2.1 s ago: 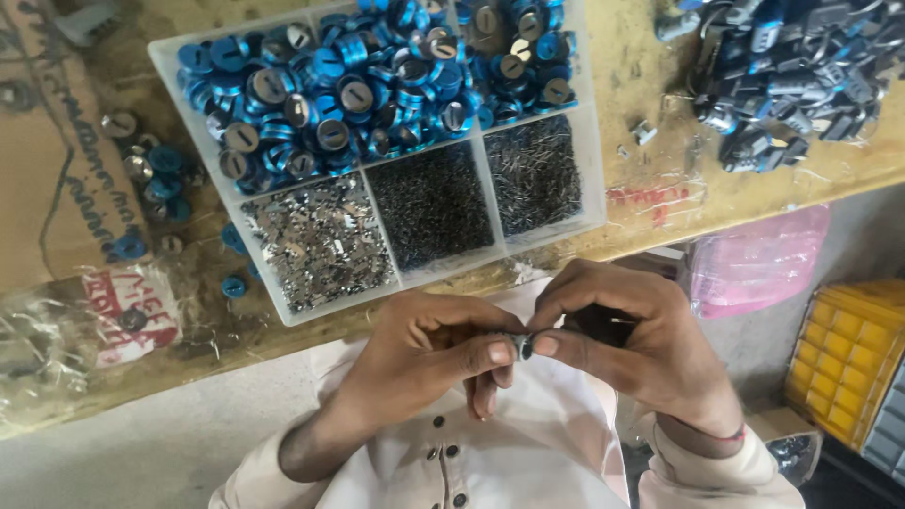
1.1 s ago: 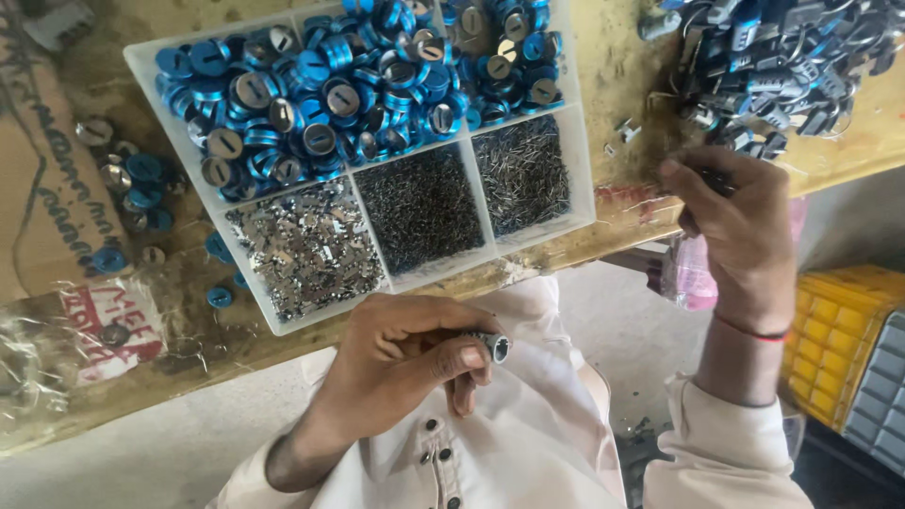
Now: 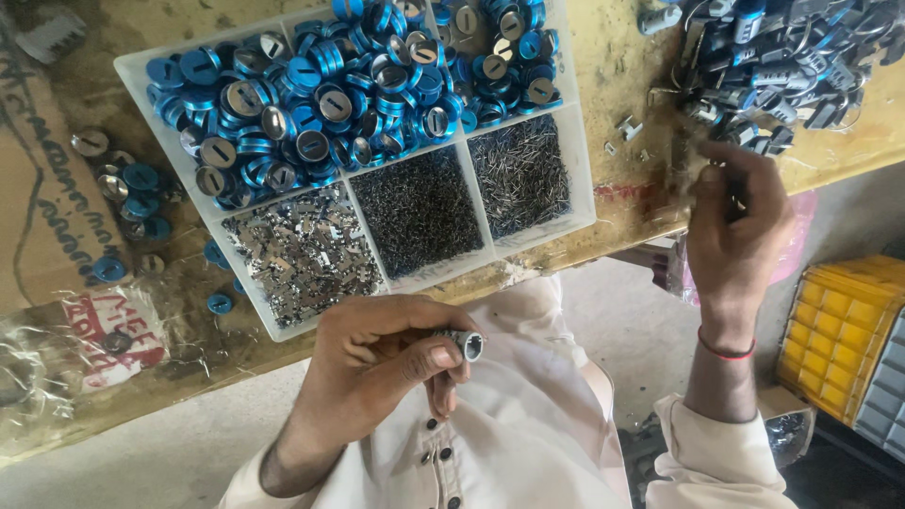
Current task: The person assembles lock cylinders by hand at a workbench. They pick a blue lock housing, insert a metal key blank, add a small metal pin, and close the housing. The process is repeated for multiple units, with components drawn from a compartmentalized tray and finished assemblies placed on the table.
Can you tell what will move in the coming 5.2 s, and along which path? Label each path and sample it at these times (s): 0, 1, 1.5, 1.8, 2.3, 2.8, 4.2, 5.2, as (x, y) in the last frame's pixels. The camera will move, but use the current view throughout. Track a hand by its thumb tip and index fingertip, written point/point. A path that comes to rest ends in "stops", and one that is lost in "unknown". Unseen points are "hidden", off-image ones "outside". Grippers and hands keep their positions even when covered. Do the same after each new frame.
grey metal lock cylinder: (462, 345) (447, 326) (461, 304) (489, 284) (466, 193) (449, 184) (442, 177) (442, 177)
pair of black-headed keys: (733, 195) (703, 190) (689, 188) (730, 176) (719, 154) hidden hidden hidden
left hand: (448, 349)/(465, 335) (434, 331)/(450, 306) (452, 311)/(462, 280) (494, 294)/(489, 267) (474, 216)/(458, 190) (448, 207)/(440, 175) (503, 317)/(512, 296) (521, 306)/(530, 272)
right hand: (706, 174)/(709, 159) (726, 121)/(717, 138) (667, 167)/(673, 165) (702, 166)/(707, 140) (709, 149)/(715, 128) (667, 166)/(678, 148) (673, 143)/(679, 132) (700, 138)/(708, 138)

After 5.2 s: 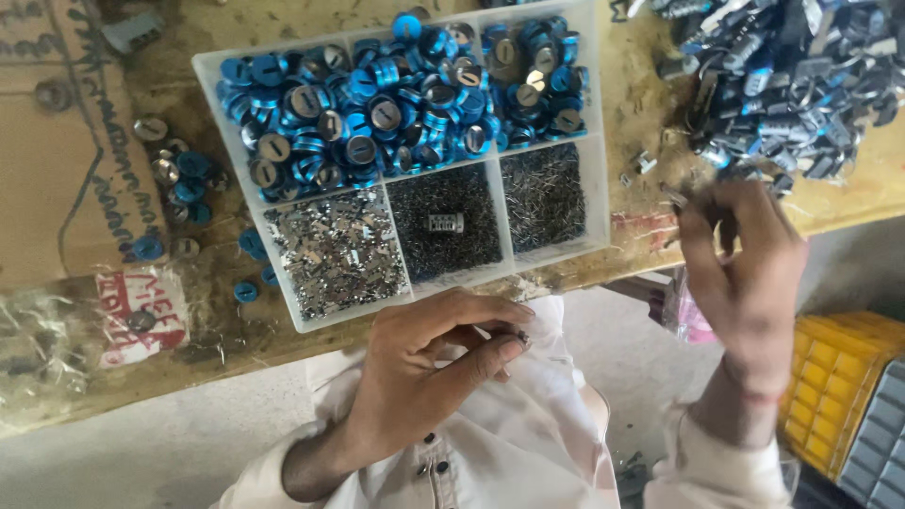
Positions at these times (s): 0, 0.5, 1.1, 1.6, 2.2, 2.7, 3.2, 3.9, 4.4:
small metal shutter piece: (522, 338) (522, 330) (515, 330) (509, 334) (497, 334) (504, 338) (507, 345) (498, 328) (494, 324)
left hand: (509, 348)/(520, 317) (506, 342)/(517, 316) (501, 341)/(506, 310) (494, 342)/(503, 314) (486, 344)/(490, 323) (492, 341)/(500, 334) (488, 345)/(506, 336) (478, 326)/(495, 315) (477, 328)/(488, 313)
right hand: (687, 205)/(694, 206) (543, 342)/(590, 314) (534, 342)/(570, 290) (538, 338)/(600, 270) (583, 283)/(587, 236) (649, 191)/(653, 186) (648, 193)/(659, 185) (510, 335)/(530, 314) (502, 328)/(520, 309)

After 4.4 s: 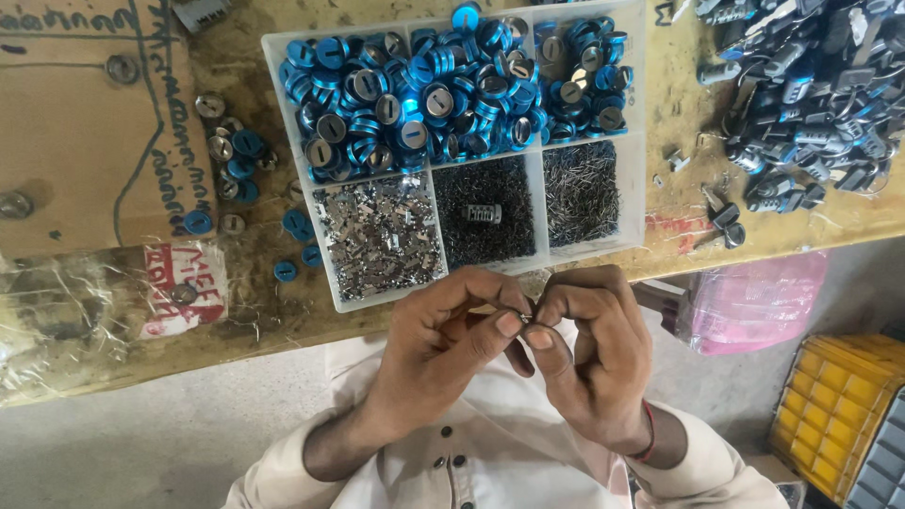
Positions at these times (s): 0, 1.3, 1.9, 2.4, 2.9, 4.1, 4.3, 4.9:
grey metal lock cylinder: (484, 213) (483, 210) (517, 305) (512, 307) (513, 351) hidden hidden (536, 335)
small metal shutter piece: (525, 320) (502, 338) (503, 341) (503, 330) (509, 347) hidden hidden hidden
left hand: (510, 322)/(520, 309) (485, 344)/(498, 338) (484, 341)/(500, 328) (485, 335)/(497, 327) (495, 355)/(497, 348) (509, 351)/(509, 320) (510, 349)/(519, 322) (523, 354)/(529, 341)
right hand: (532, 325)/(551, 307) (505, 227)/(502, 194) (540, 293)/(524, 266) (522, 323)/(506, 288) (527, 340)/(521, 323) (521, 388)/(537, 334) (719, 226)/(731, 212) (675, 164)/(682, 144)

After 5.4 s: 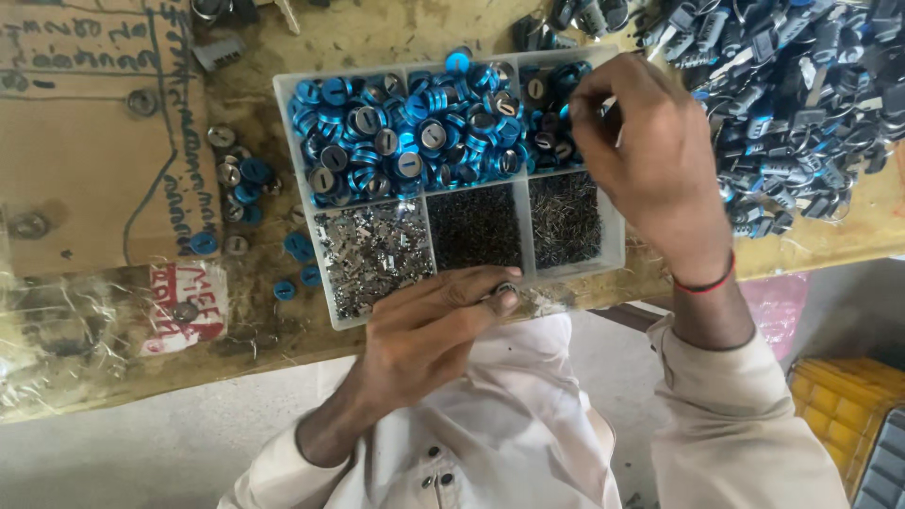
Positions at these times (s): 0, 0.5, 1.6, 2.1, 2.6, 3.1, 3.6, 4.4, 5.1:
grey metal lock cylinder: (503, 294) (501, 292) hidden (466, 276) (476, 279) (475, 278) (493, 280) (471, 292) (501, 292)
pair of black-headed keys: (701, 247) (701, 247) (701, 247) (701, 247) (701, 247) (701, 247) (701, 247) (701, 247) (697, 264)
blue slotted lock cap: hidden (636, 162) hidden (471, 276) (481, 279) (479, 278) (498, 280) (476, 293) (505, 292)
blue slotted lock cap: hidden hidden hidden hidden (633, 101) (606, 155) hidden hidden hidden
left hand: (482, 309)/(506, 302) (478, 308)/(503, 298) (501, 339)/(515, 309) (456, 281)/(462, 254) (464, 286)/(474, 256) (469, 283)/(475, 257) (485, 290)/(495, 263) (462, 296)/(476, 271) (497, 301)/(506, 273)
right hand: (577, 115)/(588, 101) (628, 165)/(617, 155) (518, 329)/(516, 281) (543, 137)/(553, 103) (643, 106)/(642, 93) (610, 170)/(589, 126) (728, 275)/(704, 173) (708, 192)/(709, 166) (702, 252)/(706, 242)

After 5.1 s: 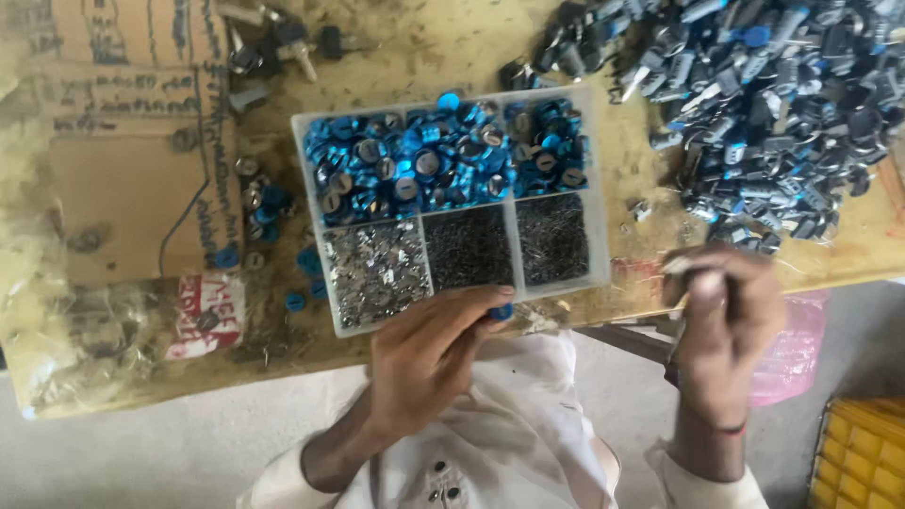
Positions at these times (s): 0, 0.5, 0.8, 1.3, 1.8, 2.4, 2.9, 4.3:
left hand: (494, 320)/(500, 293) (483, 332)/(495, 300) (495, 359)/(478, 334) (263, 358)/(253, 345) (237, 313)/(212, 310) (179, 311)/(165, 308) (132, 323)/(113, 319) (178, 322)/(166, 315)
right hand: (689, 273)/(691, 263) (539, 329)/(494, 274) (531, 340)/(502, 275) (628, 65)/outside (738, 232)/(750, 213) (686, 252)/(692, 233) (645, 242)/(653, 226) (716, 253)/(649, 245)

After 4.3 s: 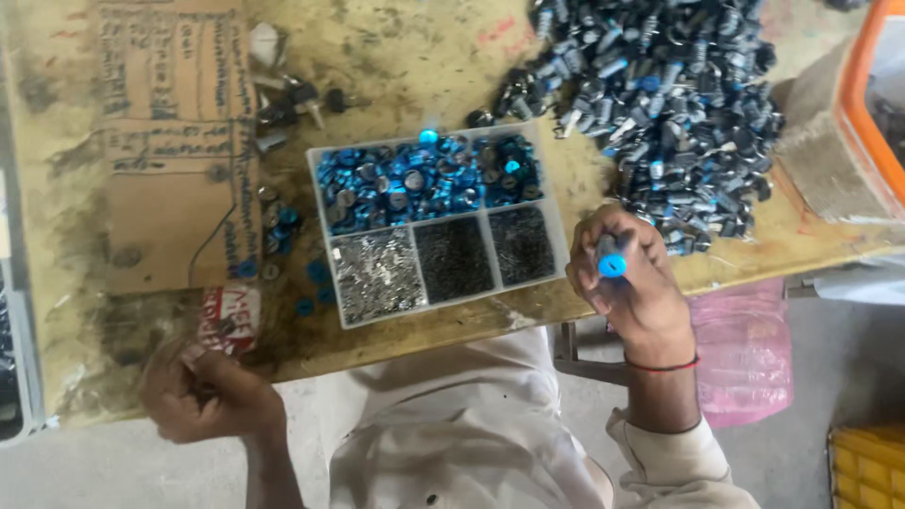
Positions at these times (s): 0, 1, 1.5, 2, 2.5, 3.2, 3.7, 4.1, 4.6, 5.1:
blue-capped lock cylinder: (611, 262) (438, 331) (492, 346) (513, 343) (509, 347) (509, 343) (508, 347) (519, 356) (515, 363) (541, 328)
left hand: (185, 350)/(173, 346) (440, 336)/(453, 311) (476, 357)/(473, 287) (499, 360)/(510, 305) (505, 369)/(499, 297) (495, 358)/(513, 305) (507, 367)/(514, 307) (531, 385)/(517, 310) (524, 394)/(511, 326) (474, 359)/(472, 296)
right hand: (639, 239)/(593, 245) (504, 350)/(490, 334) (498, 368)/(495, 324) (517, 363)/(524, 323) (520, 365)/(523, 326) (512, 366)/(526, 326) (519, 366)/(527, 330) (545, 365)/(531, 340) (543, 370)/(526, 350) (559, 338)/(566, 311)

